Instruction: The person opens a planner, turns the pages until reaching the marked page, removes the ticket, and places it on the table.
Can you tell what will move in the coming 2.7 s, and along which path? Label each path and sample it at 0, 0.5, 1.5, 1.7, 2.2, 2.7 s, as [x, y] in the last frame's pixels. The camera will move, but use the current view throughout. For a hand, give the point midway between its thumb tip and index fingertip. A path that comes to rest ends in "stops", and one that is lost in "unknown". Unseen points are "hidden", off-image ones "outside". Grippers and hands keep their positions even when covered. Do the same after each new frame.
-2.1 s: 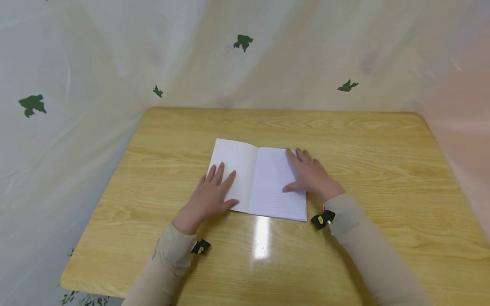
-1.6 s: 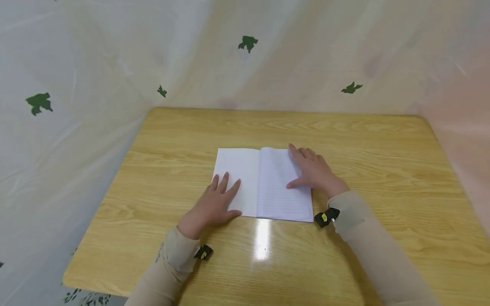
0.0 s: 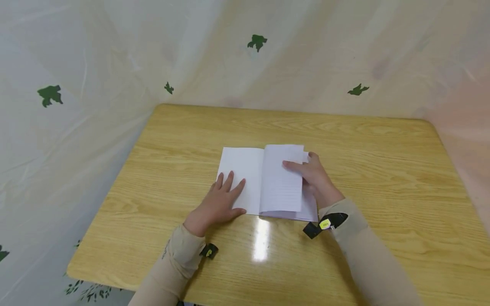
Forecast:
right hand: [298, 159] [295, 167] [245, 172] [246, 173] [250, 190] [261, 183]

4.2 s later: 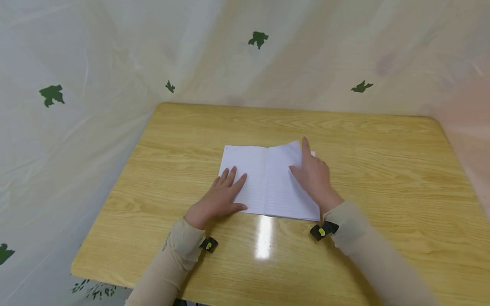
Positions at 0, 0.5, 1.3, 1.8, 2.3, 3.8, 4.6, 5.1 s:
right hand: [297, 153] [268, 176] [254, 187] [257, 193] [268, 184] [299, 160] [296, 157] [294, 154]

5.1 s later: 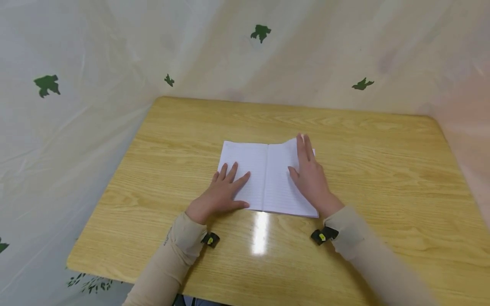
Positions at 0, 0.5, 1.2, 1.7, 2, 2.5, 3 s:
right hand: [295, 151] [271, 176] [257, 185] [257, 189] [261, 188] [286, 171] [301, 158]

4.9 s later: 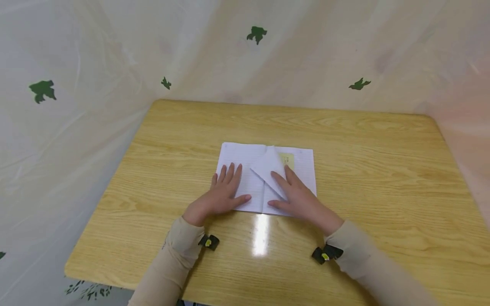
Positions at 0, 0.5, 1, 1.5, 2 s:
right hand: [273, 187] [263, 191] [256, 193] [257, 196] [265, 183]

